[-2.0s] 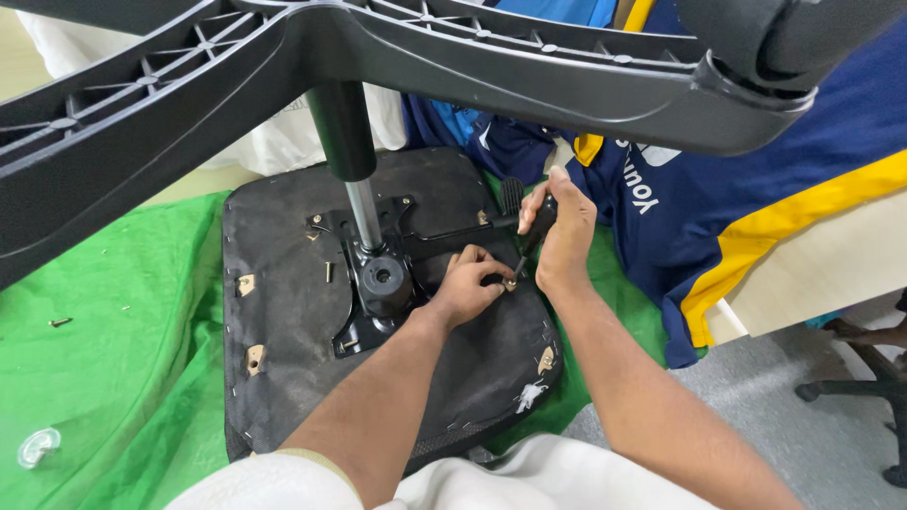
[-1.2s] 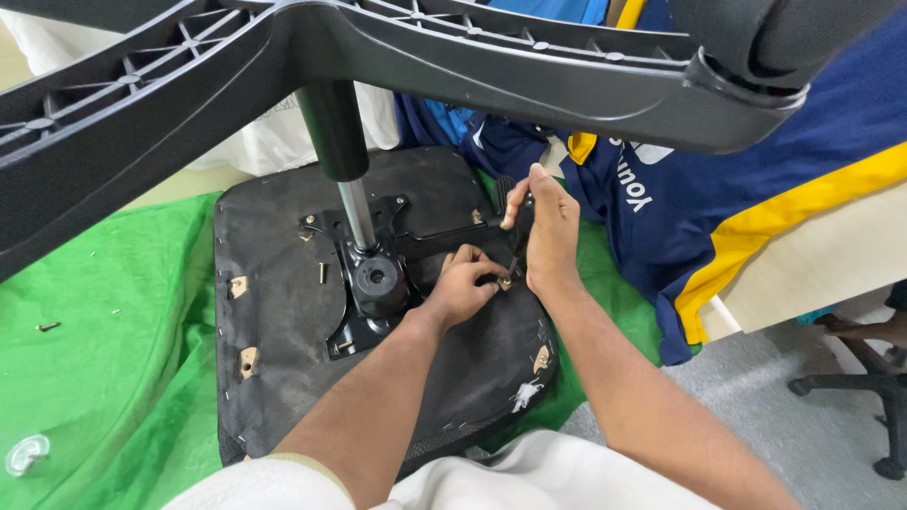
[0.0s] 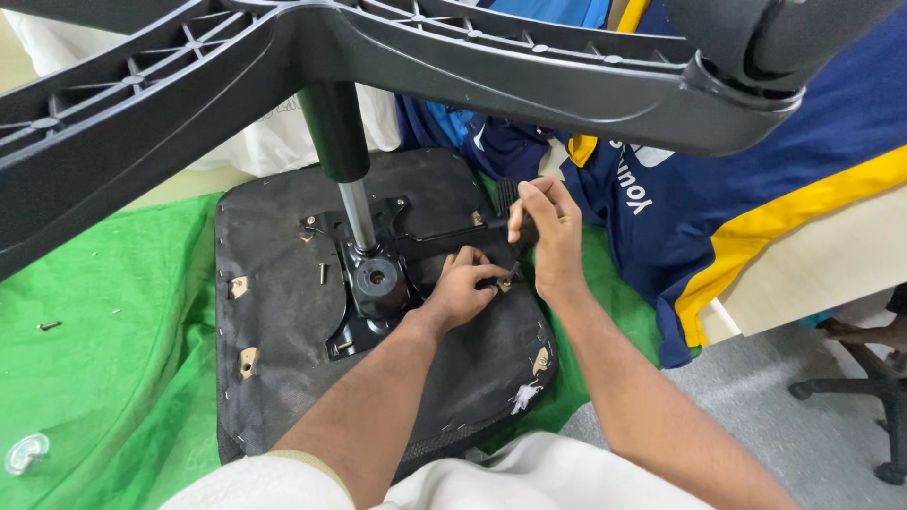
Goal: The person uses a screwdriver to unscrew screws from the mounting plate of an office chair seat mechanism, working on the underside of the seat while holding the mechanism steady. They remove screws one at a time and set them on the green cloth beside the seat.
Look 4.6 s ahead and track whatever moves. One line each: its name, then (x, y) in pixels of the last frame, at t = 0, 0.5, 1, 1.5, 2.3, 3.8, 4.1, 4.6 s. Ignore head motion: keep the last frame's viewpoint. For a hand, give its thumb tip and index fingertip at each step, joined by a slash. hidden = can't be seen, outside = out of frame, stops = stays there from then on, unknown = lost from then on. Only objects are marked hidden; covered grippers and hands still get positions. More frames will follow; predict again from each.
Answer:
right hand: (527, 187)/(524, 202) (535, 182)/(528, 219) (525, 175)/(530, 193) (547, 175)/(534, 220) (555, 175)/(533, 221) (532, 176)/(512, 208) (554, 170)/(537, 215) (529, 172)/(522, 199)

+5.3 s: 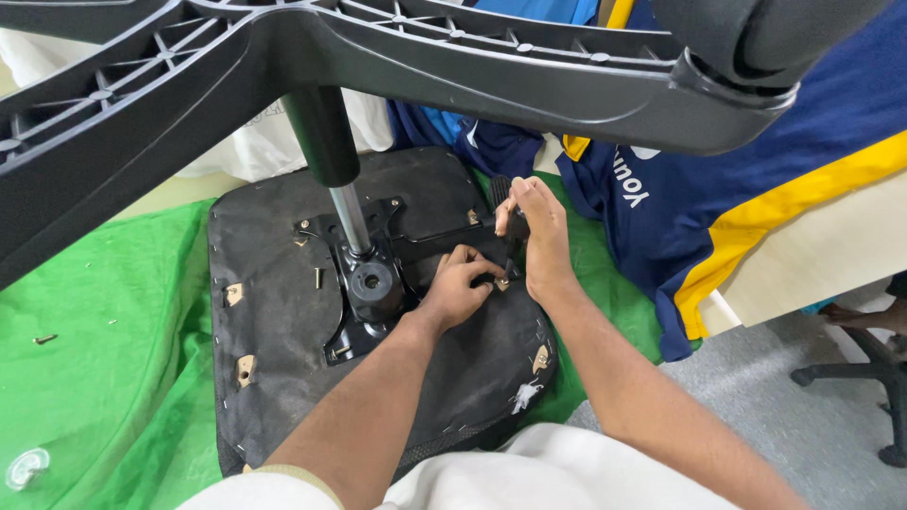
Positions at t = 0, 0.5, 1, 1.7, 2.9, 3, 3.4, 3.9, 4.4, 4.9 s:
right hand: (521, 183)/(514, 205) (539, 169)/(516, 201) (542, 178)/(524, 201) (545, 155)/(521, 206) (510, 175)/(511, 186) (524, 173)/(509, 180) (526, 181)/(534, 175) (530, 176)/(502, 205) (516, 170)/(513, 188) (548, 168)/(513, 201)

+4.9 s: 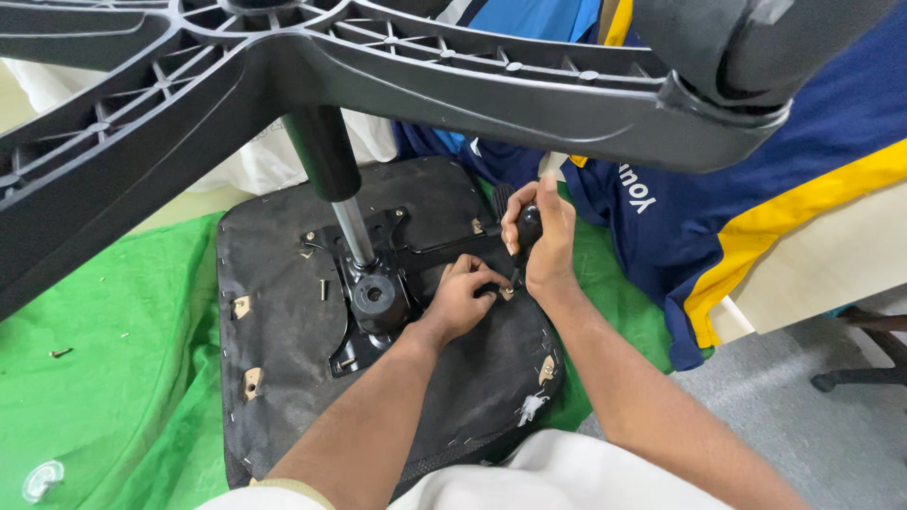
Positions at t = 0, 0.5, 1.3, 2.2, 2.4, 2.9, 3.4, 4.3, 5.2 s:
right hand: (553, 180)/(518, 213) (562, 166)/(527, 203) (562, 158)/(531, 191) (540, 181)/(523, 208) (522, 184)/(511, 196) (542, 179)/(524, 227) (513, 184)/(509, 196) (551, 183)/(539, 185) (518, 177)/(512, 196)

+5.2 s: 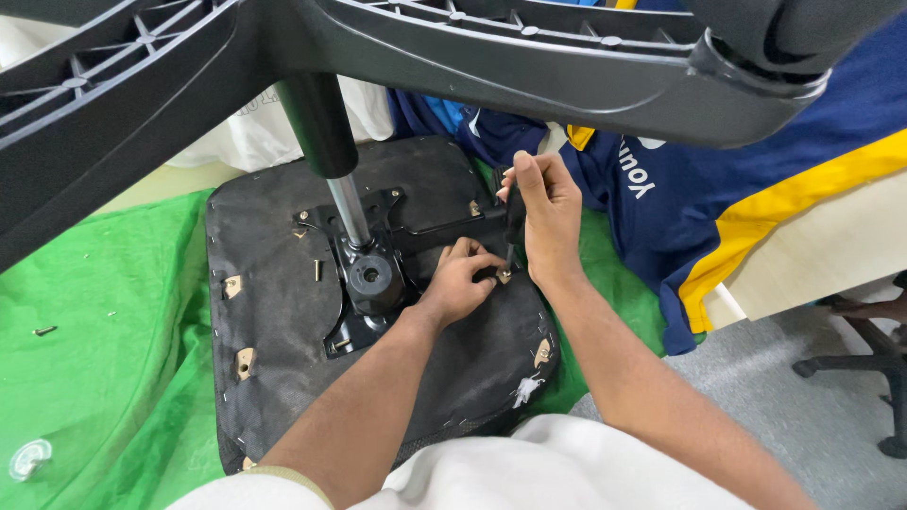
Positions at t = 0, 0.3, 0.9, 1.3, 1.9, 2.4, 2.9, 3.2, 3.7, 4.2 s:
black-handled screwdriver: (514, 221) (528, 222) (519, 224) (535, 222) (517, 222) (528, 218) (519, 226) (510, 227) (528, 227) (528, 226)
right hand: (523, 156)/(515, 176) (537, 159)/(522, 205) (518, 161)/(525, 175) (542, 171)/(531, 207) (521, 162)/(528, 161) (564, 157)/(531, 179) (546, 169)/(509, 215) (513, 174)/(512, 190) (553, 166)/(521, 204) (576, 177)/(532, 185)

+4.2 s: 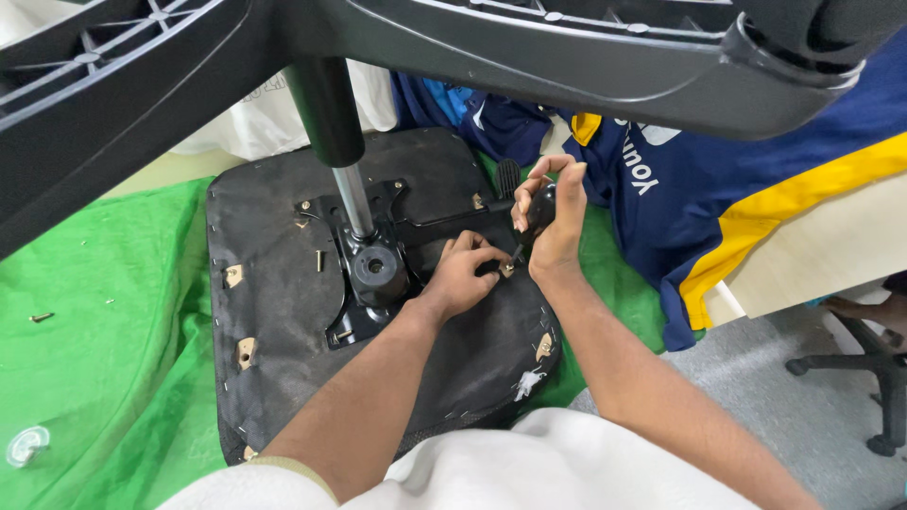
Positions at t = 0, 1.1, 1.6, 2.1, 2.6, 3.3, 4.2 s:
right hand: (586, 170)/(540, 177) (544, 156)/(544, 174) (572, 156)/(539, 194) (545, 149)/(549, 165) (588, 153)/(546, 195) (572, 141)/(534, 159) (539, 142)/(553, 161)

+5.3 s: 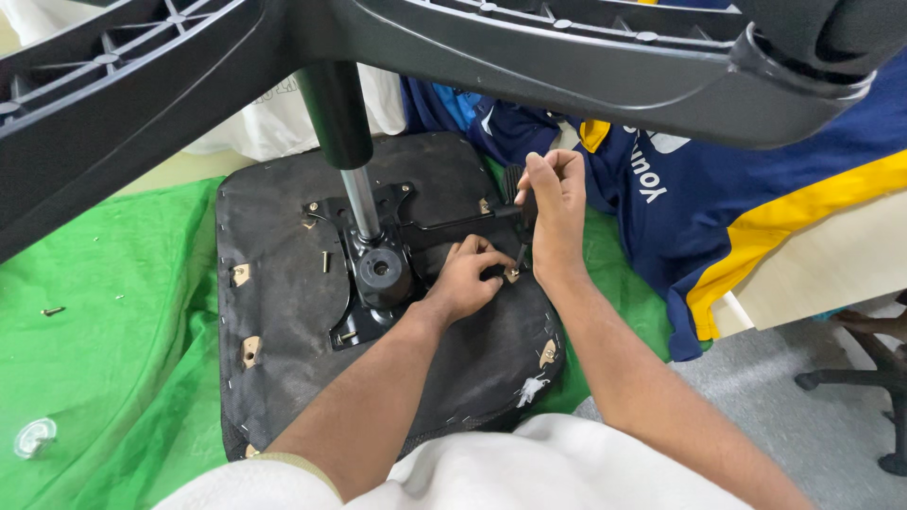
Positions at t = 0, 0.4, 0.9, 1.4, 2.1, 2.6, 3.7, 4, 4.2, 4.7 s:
right hand: (534, 159)/(543, 167) (559, 146)/(540, 174) (601, 168)/(539, 186) (518, 157)/(530, 171) (558, 162)/(568, 170) (542, 155)/(539, 155) (535, 162)/(543, 174) (568, 153)/(540, 181) (571, 162)/(552, 181) (555, 152)/(534, 155)

